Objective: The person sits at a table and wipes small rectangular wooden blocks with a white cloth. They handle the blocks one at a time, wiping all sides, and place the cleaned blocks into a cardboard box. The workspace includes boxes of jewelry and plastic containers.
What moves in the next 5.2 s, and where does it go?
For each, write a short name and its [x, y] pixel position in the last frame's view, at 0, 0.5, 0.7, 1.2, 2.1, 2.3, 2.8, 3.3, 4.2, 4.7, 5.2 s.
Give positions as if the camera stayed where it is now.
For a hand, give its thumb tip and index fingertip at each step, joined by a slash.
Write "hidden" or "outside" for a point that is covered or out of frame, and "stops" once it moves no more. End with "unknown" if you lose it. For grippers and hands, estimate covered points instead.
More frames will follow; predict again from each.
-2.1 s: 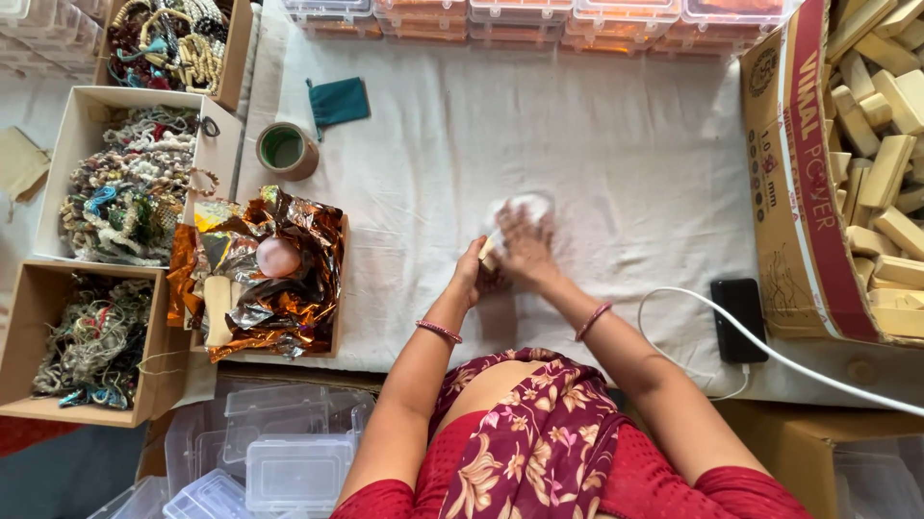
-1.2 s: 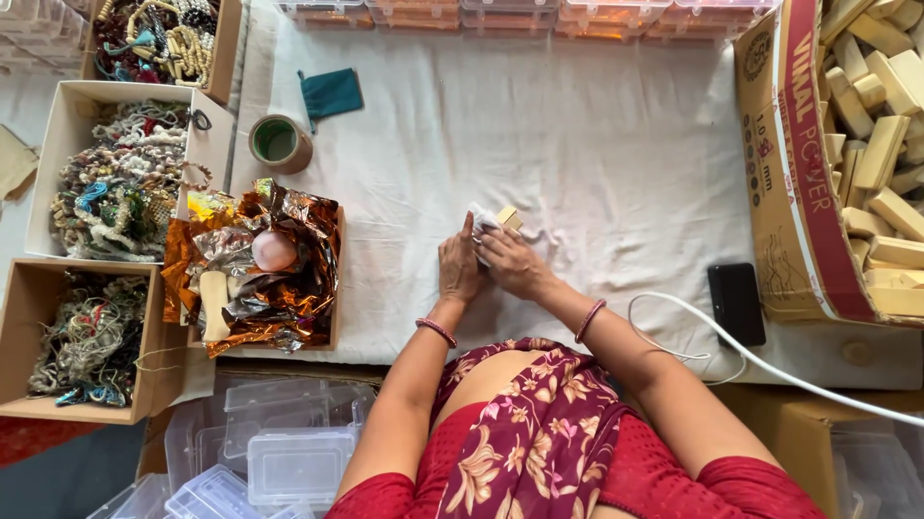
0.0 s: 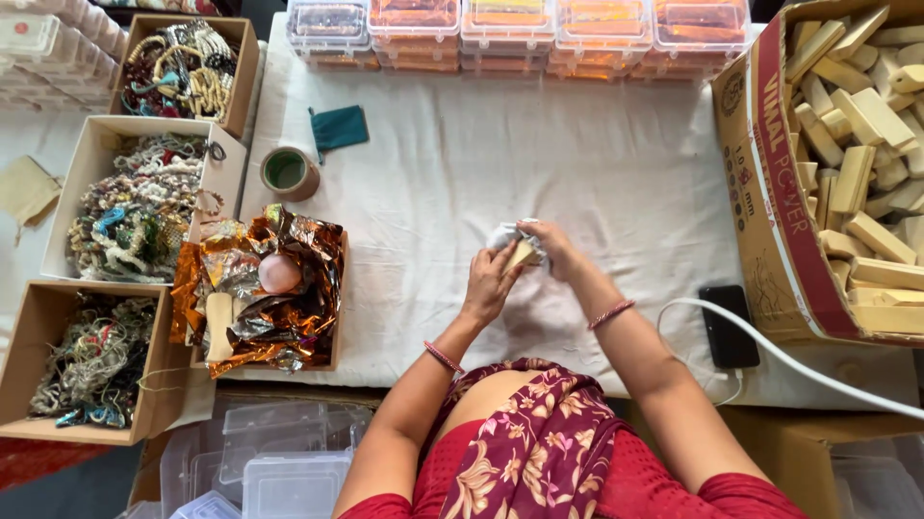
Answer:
small rectangular wooden block: [520, 254] [518, 235] [507, 232] [481, 224] [511, 240] [500, 233] [474, 218] [524, 251] [527, 238] [529, 230] [522, 244]
white cloth: [514, 239] [511, 218] [508, 218] [494, 242] [501, 203] [496, 217] [489, 240] [541, 193] [515, 223] [530, 265] [541, 249]
left hand: [523, 269]/[518, 243] [515, 250]/[514, 229] [492, 243]/[502, 229] [475, 227]/[470, 221] [508, 227]/[509, 207] [481, 222]/[492, 208] [470, 218]/[461, 197] [522, 249]/[528, 235] [495, 240]/[509, 226] [535, 244]/[521, 211] [522, 256]/[496, 236]
right hand: [519, 226]/[512, 230] [536, 217]/[525, 211] [495, 252]/[499, 225] [502, 257]/[500, 243] [533, 202]/[509, 193] [491, 251]/[488, 219] [489, 257]/[491, 227] [539, 221]/[536, 198] [504, 248]/[500, 226] [532, 226]/[499, 227] [548, 224]/[527, 229]

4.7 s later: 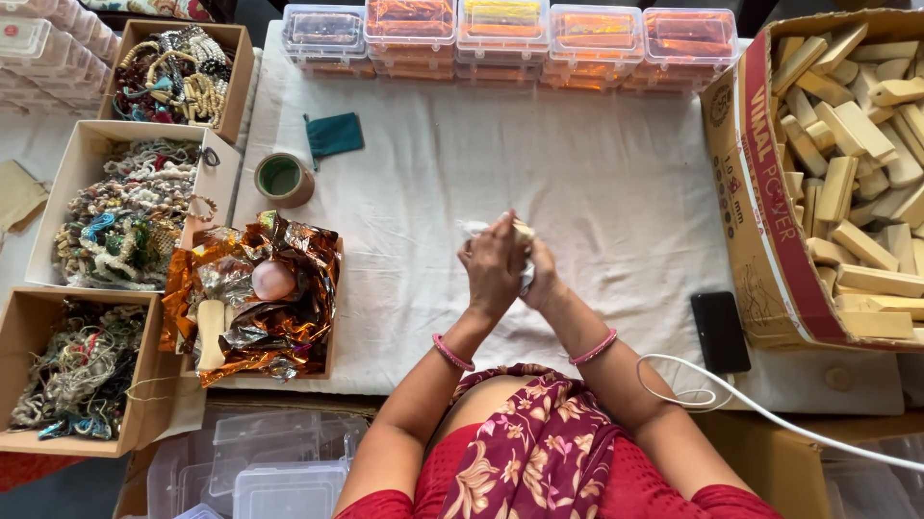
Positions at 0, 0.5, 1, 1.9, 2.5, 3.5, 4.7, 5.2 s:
small rectangular wooden block: [521, 234] [515, 247] [512, 269] [505, 267] [500, 267] [520, 246] [522, 265] [536, 246]
white cloth: [523, 268] [533, 253] [542, 226] [517, 248] [513, 251] [528, 243] [513, 211] [519, 225]
left hand: [527, 247]/[514, 215] [515, 259]/[489, 239] [501, 288]/[490, 268] [487, 291]/[478, 247] [492, 285]/[488, 250] [516, 258]/[511, 232] [513, 243]/[520, 225] [540, 256]/[537, 225]
right hand: [524, 230]/[492, 232] [540, 228]/[519, 233] [545, 237]/[545, 227] [488, 268]/[491, 241] [508, 263]/[509, 244] [523, 214]/[513, 217] [532, 208]/[521, 195] [548, 200]/[507, 207]

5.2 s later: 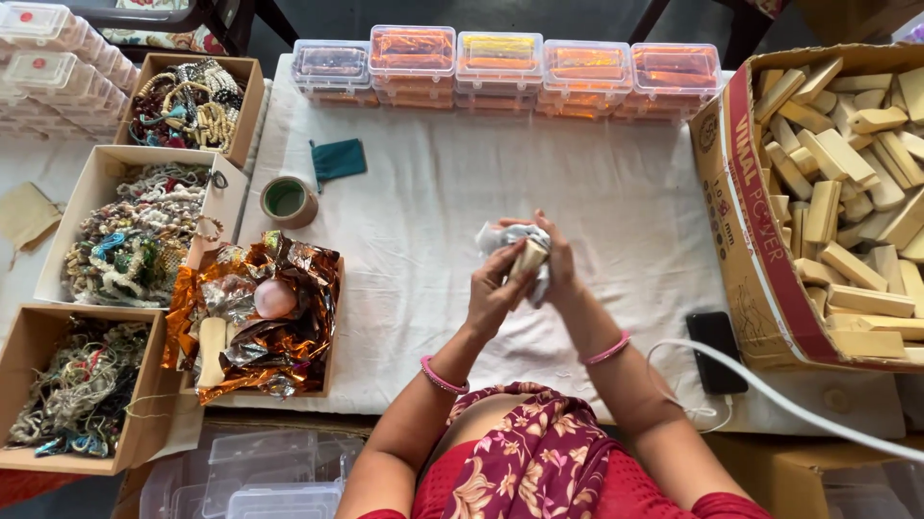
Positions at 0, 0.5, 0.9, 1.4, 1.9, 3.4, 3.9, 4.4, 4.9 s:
small rectangular wooden block: [530, 261] [518, 271] [505, 251] [490, 278] [499, 240] hidden [514, 279] [501, 284] [529, 273]
white cloth: [513, 241] [514, 225] [469, 270] [519, 272] [502, 262] [519, 270] [545, 287] [530, 255] [499, 275]
left hand: [533, 271]/[531, 241] [511, 254]/[517, 235] [478, 258]/[498, 249] [478, 261]/[490, 248] [483, 251]/[497, 237] [495, 305]/[486, 276] stops
right hand: [541, 216]/[501, 223] [544, 212]/[530, 217] [477, 279]/[475, 276] [528, 258]/[531, 249] [496, 281]/[493, 254] [513, 288]/[504, 269] [552, 296]/[551, 273] [497, 281]/[510, 254] [510, 289]/[501, 278]

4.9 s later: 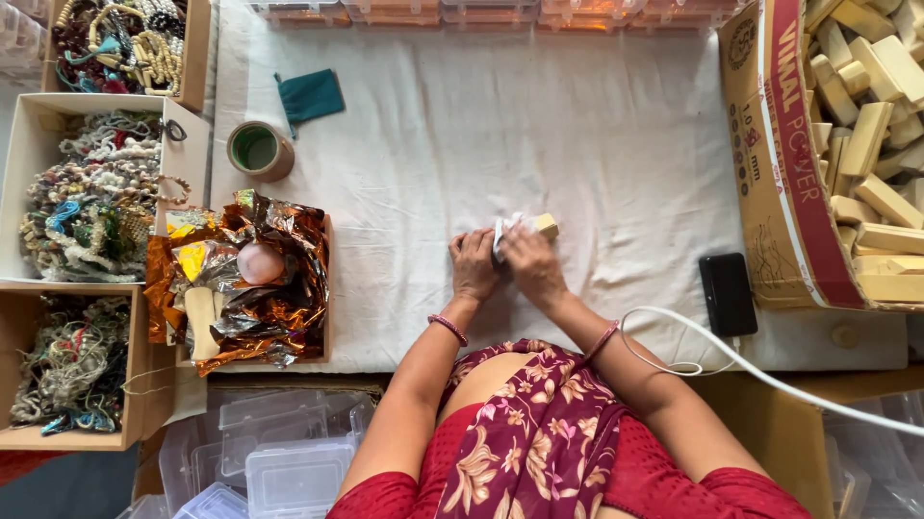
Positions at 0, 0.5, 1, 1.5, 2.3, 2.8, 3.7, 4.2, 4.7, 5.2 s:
small rectangular wooden block: [540, 228] [514, 242] [519, 238] [545, 234] [542, 233] [509, 243] [522, 245] [553, 239] [519, 242] [528, 242]
white cloth: [508, 232] [528, 223] [553, 219] [524, 231] [518, 237] [535, 234] [552, 225] [528, 238] [551, 229] [565, 224]
right hand: [521, 247]/[511, 236] [529, 242]/[522, 230] [539, 240]/[529, 224] [518, 254]/[511, 237] [521, 260]/[508, 245] [536, 257]/[522, 244] [535, 248]/[531, 232] [534, 259]/[524, 244] [543, 251]/[533, 240] [551, 241]/[544, 230]

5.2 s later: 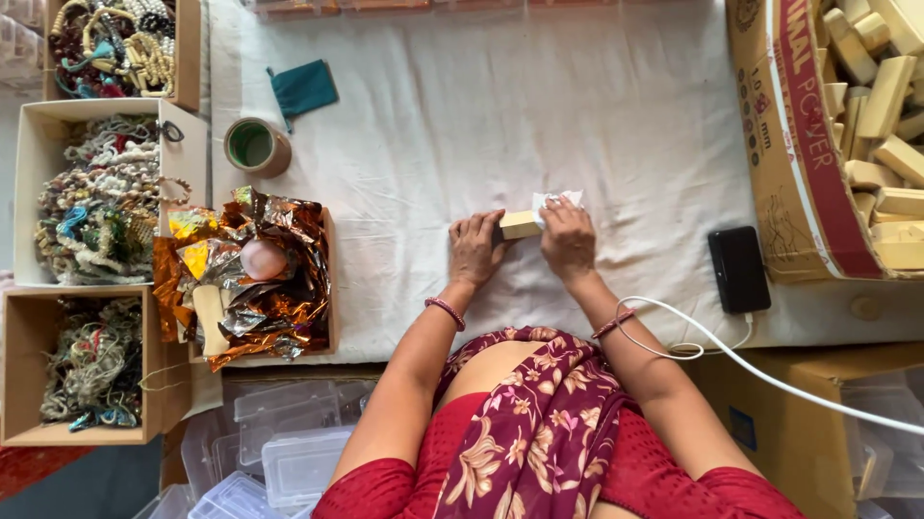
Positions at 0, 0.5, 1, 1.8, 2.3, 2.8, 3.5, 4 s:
small rectangular wooden block: [520, 223] [510, 227] [549, 223] [524, 225] hidden hidden [510, 232] [496, 228]
white cloth: [556, 205] [535, 209] [520, 217] [552, 212] [522, 213] [510, 219] [536, 210] [529, 209]
left hand: [506, 246]/[500, 210] [503, 247]/[498, 212] [499, 245]/[496, 213] [524, 245]/[515, 209] [501, 219]/[514, 230] [493, 218]/[509, 224] [499, 222]/[507, 221] [496, 247]/[476, 202]
right hand: [542, 223]/[535, 212] [529, 232]/[520, 219] [518, 241]/[509, 227] [551, 230]/[542, 218] [526, 238]/[509, 220] [522, 240]/[501, 226] [540, 228]/[527, 213] [519, 229]/[509, 214]

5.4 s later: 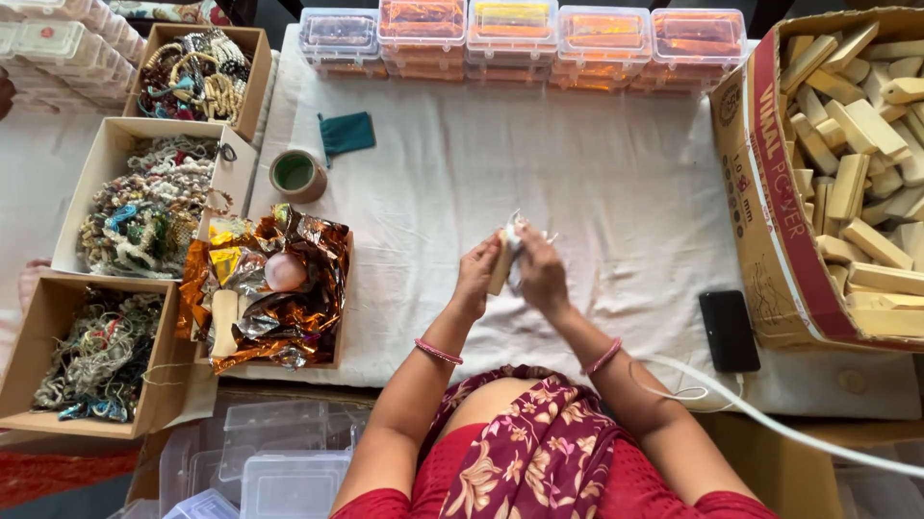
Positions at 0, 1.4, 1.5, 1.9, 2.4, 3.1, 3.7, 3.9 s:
small rectangular wooden block: [501, 264] [497, 225] [495, 222] [475, 224] [520, 243] [517, 262] [515, 279] [510, 224]
white cloth: [517, 241] [499, 246] [493, 248] [482, 254] [540, 210] [535, 228] [521, 223] [495, 254]
left hand: [488, 241]/[501, 234] [489, 230]/[497, 219] [476, 226]/[497, 223] [466, 223]/[482, 214] [511, 250]/[516, 235] [513, 256]/[525, 242] [509, 239]/[525, 231] [493, 239]/[508, 224]
right hand: [520, 256]/[511, 236] [507, 265]/[498, 241] [491, 266]/[487, 241] [486, 274]/[486, 247] [528, 235]/[532, 218] [525, 238]/[524, 221] [509, 250]/[516, 217] [495, 272]/[496, 239]

